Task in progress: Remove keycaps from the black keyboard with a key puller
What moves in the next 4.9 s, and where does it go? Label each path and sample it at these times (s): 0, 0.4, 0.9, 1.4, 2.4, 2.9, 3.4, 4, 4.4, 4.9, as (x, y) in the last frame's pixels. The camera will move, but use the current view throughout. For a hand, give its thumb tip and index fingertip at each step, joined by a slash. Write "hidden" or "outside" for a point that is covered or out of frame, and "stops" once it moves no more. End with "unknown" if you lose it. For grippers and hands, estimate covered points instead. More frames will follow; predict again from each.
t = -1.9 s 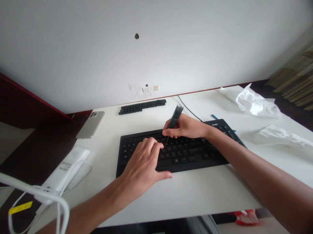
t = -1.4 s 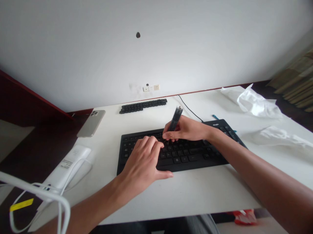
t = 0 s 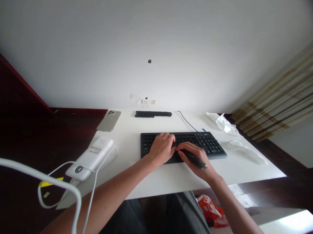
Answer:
black key puller: (195, 160) (197, 154) (197, 158) (202, 158) (205, 150) (158, 111) (143, 108) stops
black keycap: hidden hidden hidden hidden hidden hidden (174, 129) (156, 117) stops
left hand: (174, 146)/(174, 143) (177, 147)/(182, 143) (177, 148)/(185, 146) (179, 147)/(186, 143) (176, 135)/(181, 116) (156, 114)/(157, 115) (142, 110)/(145, 114) stops
right hand: (180, 152)/(177, 152) (178, 143)/(179, 150) (180, 144)/(178, 152) (184, 142)/(182, 152) (191, 133)/(192, 136) (175, 131)/(175, 129) (176, 130)/(174, 131) (159, 119)/(156, 119) stops

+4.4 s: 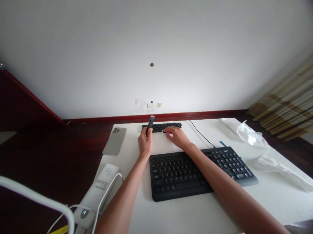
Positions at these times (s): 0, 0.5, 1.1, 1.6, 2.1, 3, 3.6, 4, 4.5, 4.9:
black key puller: (150, 124) (150, 124) (154, 125) (183, 143) (190, 151) (207, 155) (217, 157) (220, 158) stops
left hand: (150, 129)/(152, 131) (150, 129)/(153, 131) (154, 131)/(152, 128) (175, 148)/(177, 137) (184, 157)/(189, 143) (189, 154)/(187, 159) (195, 166)/(188, 157) (206, 193)/(197, 171) stops
right hand: (168, 134)/(164, 133) (168, 133)/(164, 131) (168, 132)/(165, 128) (181, 147)/(175, 140) (188, 153)/(184, 157) (207, 154)/(199, 152) (221, 155)/(215, 153) (219, 158)/(212, 156) (217, 159)/(209, 158) (217, 160)/(209, 158)

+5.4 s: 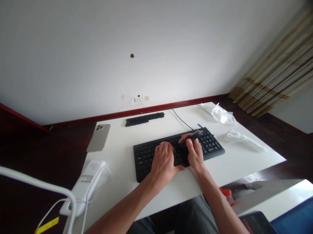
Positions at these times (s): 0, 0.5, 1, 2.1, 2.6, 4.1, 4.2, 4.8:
black key puller: (192, 137) (188, 138) (184, 140) (188, 152) (199, 148) hidden (128, 119) (128, 119)
black keycap: hidden hidden hidden hidden hidden (173, 152) (173, 151) (155, 126)
left hand: (183, 168)/(175, 153) (183, 168)/(175, 153) (183, 166)/(174, 151) (177, 154)/(184, 146) (178, 153)/(182, 148) unknown
right hand: (188, 139)/(183, 139) (185, 139)/(181, 140) (181, 143)/(175, 147) (173, 143)/(177, 158) (188, 136)/(192, 150) (175, 153)/(172, 151) (174, 151)/(172, 150) (156, 128)/(153, 125)

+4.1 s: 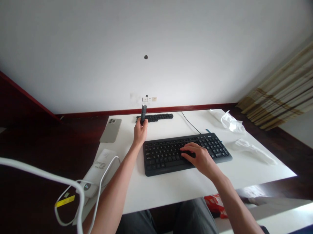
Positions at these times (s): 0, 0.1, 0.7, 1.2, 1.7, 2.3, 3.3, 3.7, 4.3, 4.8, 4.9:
black keycap: (181, 151) (182, 151) (164, 126) (164, 126) (161, 123) stops
right hand: (183, 153)/(180, 150) (182, 151)/(180, 150) (165, 128)/(162, 125) (166, 128)/(162, 126) (162, 125)/(159, 122) (162, 123)/(159, 119) (162, 123)/(161, 121) stops

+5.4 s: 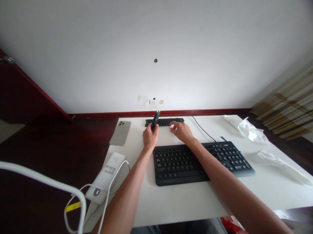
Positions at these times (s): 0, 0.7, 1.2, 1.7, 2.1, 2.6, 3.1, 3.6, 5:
black key puller: (156, 120) (159, 121) (194, 139) (216, 145) (217, 147) (229, 153) (227, 155) (219, 150) (231, 170)
left hand: (157, 125)/(157, 129) (160, 126)/(159, 130) (183, 144)/(183, 140) (198, 152)/(197, 159) (198, 150)/(197, 159) (206, 168)/(200, 156) (206, 181)/(200, 161) (206, 181)/(200, 162) (204, 164)/(209, 163)
right hand: (173, 128)/(170, 125) (176, 128)/(174, 125) (190, 142)/(186, 140) (210, 146)/(205, 144) (214, 146)/(207, 147) (222, 152)/(218, 150) (219, 155)/(215, 153) (211, 152)/(205, 155) (212, 157)/(212, 170)

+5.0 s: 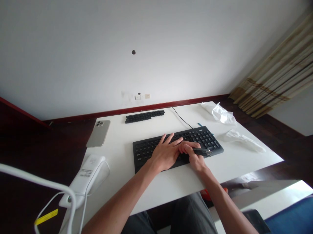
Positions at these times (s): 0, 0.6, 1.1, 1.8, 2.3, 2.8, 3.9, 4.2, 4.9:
black key puller: (200, 152) (206, 156) (203, 153) (167, 125) (139, 116) (131, 115) stops
black keycap: hidden hidden hidden hidden (172, 137) (153, 120) (155, 123) (155, 125) (153, 118)
left hand: (179, 151)/(185, 148) (180, 151)/(187, 143) (182, 148)/(181, 130) (158, 131)/(163, 132) (132, 120)/(139, 127) (125, 119)/(133, 125) stops
right hand: (184, 143)/(185, 154) (189, 145)/(188, 156) (191, 137)/(182, 137) (173, 142)/(173, 139) (173, 139)/(173, 139) (154, 124)/(153, 123) (157, 123)/(155, 123) (157, 124)/(156, 125) (156, 121)/(154, 123)

